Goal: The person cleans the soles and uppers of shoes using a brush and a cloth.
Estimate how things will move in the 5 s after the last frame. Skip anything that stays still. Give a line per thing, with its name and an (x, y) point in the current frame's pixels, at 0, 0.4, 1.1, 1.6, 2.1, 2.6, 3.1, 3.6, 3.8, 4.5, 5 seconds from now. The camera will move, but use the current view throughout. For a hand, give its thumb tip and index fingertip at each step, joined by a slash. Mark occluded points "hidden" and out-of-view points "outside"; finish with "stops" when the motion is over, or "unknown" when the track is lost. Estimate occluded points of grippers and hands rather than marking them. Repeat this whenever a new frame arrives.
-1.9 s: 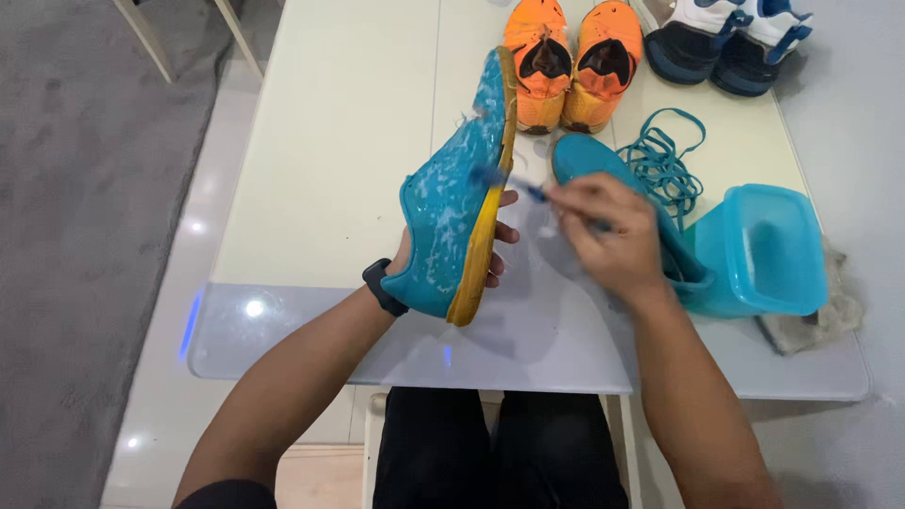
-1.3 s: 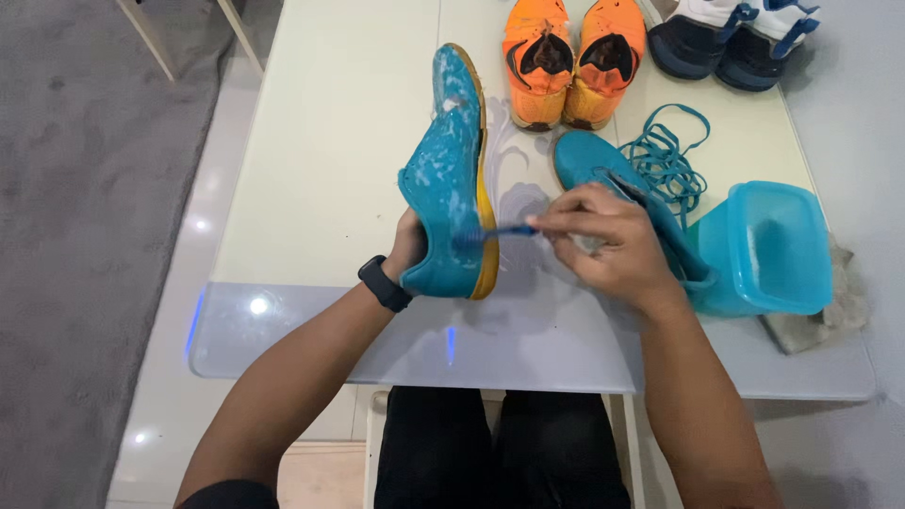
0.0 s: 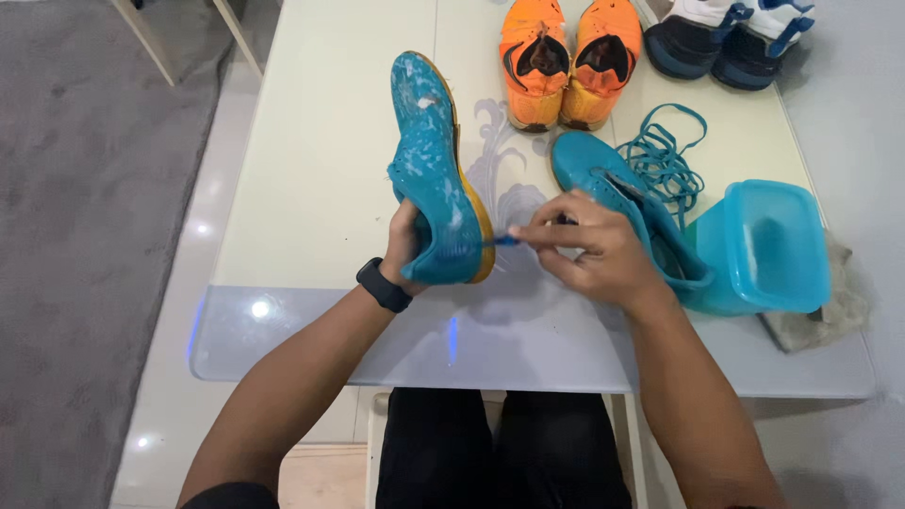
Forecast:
teal shoe with yellow sole: (436, 174) (433, 172) (449, 183) (472, 195) (480, 173) (486, 174) (483, 173) (481, 176) (479, 175) (473, 178) (465, 184)
blue toothbrush: (495, 242) (507, 220) (513, 208) (550, 153) (565, 139) (570, 143) (552, 159) (535, 183) (530, 184) (515, 192) (509, 206)
left hand: (430, 184)/(449, 196) (429, 183)/(442, 200) (445, 205)/(457, 220) (452, 213)/(478, 226) (460, 212)/(465, 182) (466, 204)/(463, 173) (467, 207)/(462, 177) (464, 203)/(464, 178) (458, 201)/(460, 179) (453, 184)/(470, 158) (444, 183)/(468, 178)
right hand: (532, 244)/(517, 239) (545, 230)/(529, 228) (550, 220)/(538, 213) (577, 185)/(565, 169) (597, 181)/(585, 162) (610, 180)/(592, 162) (595, 187)/(579, 170) (578, 203)/(561, 188) (572, 208)/(557, 193) (550, 215)/(539, 206) (541, 223)/(530, 216)

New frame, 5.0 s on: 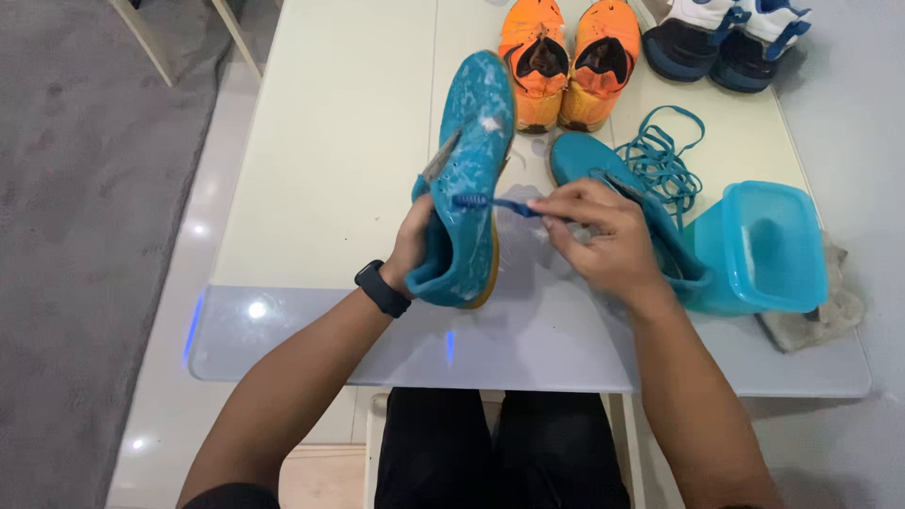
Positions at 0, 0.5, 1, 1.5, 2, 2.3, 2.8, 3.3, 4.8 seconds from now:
teal shoe with yellow sole: (465, 184) (461, 187) (460, 184) (481, 171) (503, 185) (503, 187) (511, 189) (505, 189) (476, 189)
blue toothbrush: (509, 205) (506, 216) (500, 248) (536, 177) (570, 142) (572, 138) (617, 113) (605, 121) (556, 145)
left hand: (444, 183)/(468, 177) (433, 174)/(454, 190) (431, 178)/(449, 190) (461, 203)/(466, 172) (501, 238)/(470, 173) (502, 243)/(466, 177) (508, 243)/(470, 179) (498, 234)/(473, 181) (457, 199)/(477, 208)
right hand: (541, 223)/(530, 215) (542, 225)/(528, 220) (533, 246)/(520, 241) (581, 194)/(565, 179) (612, 176)/(596, 156) (617, 168)/(597, 151) (647, 162)/(629, 137) (637, 163)/(617, 144) (589, 177)/(575, 157)

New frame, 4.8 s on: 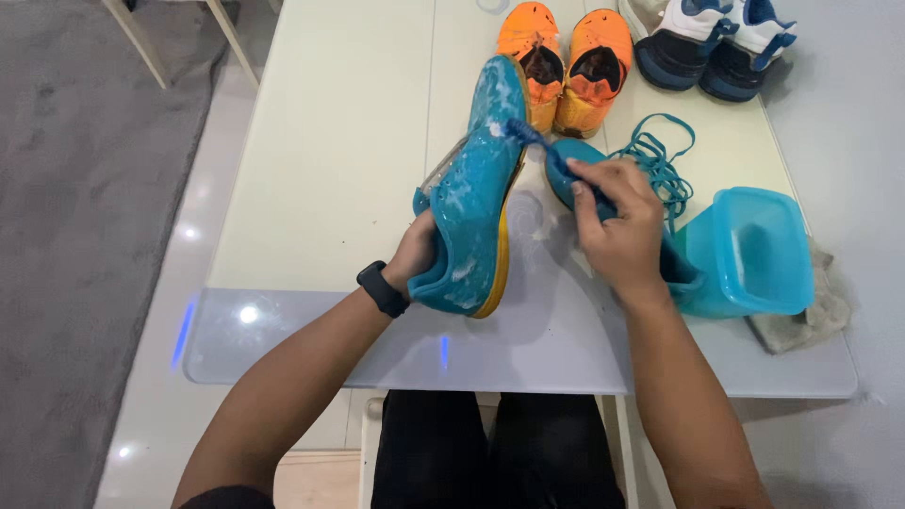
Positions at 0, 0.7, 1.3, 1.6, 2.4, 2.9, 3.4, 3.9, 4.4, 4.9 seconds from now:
teal shoe with yellow sole: (472, 194) (461, 189) (461, 194) (463, 185) (489, 178) (473, 179) (463, 182) (457, 189) (436, 180) (431, 176)
blue toothbrush: (552, 151) (549, 158) (546, 156) (553, 152) (547, 159) (537, 171) (509, 204) (504, 220) (493, 249) (485, 252)
left hand: (454, 204)/(474, 213) (438, 198)/(461, 210) (454, 205)/(513, 213) (439, 213)/(459, 219) (464, 211)/(466, 175) (454, 204)/(463, 172) (448, 201)/(471, 204) (445, 184)/(462, 205) (426, 180)/(444, 195) (428, 183)/(446, 198)
right hand: (583, 183)/(570, 163) (576, 191)/(562, 173) (582, 190)/(564, 170) (582, 191)/(567, 171) (585, 190)/(568, 171) (568, 204)/(552, 188) (542, 219)/(527, 211) (537, 231)/(522, 226) (524, 255)/(515, 255) (518, 255)/(507, 256)

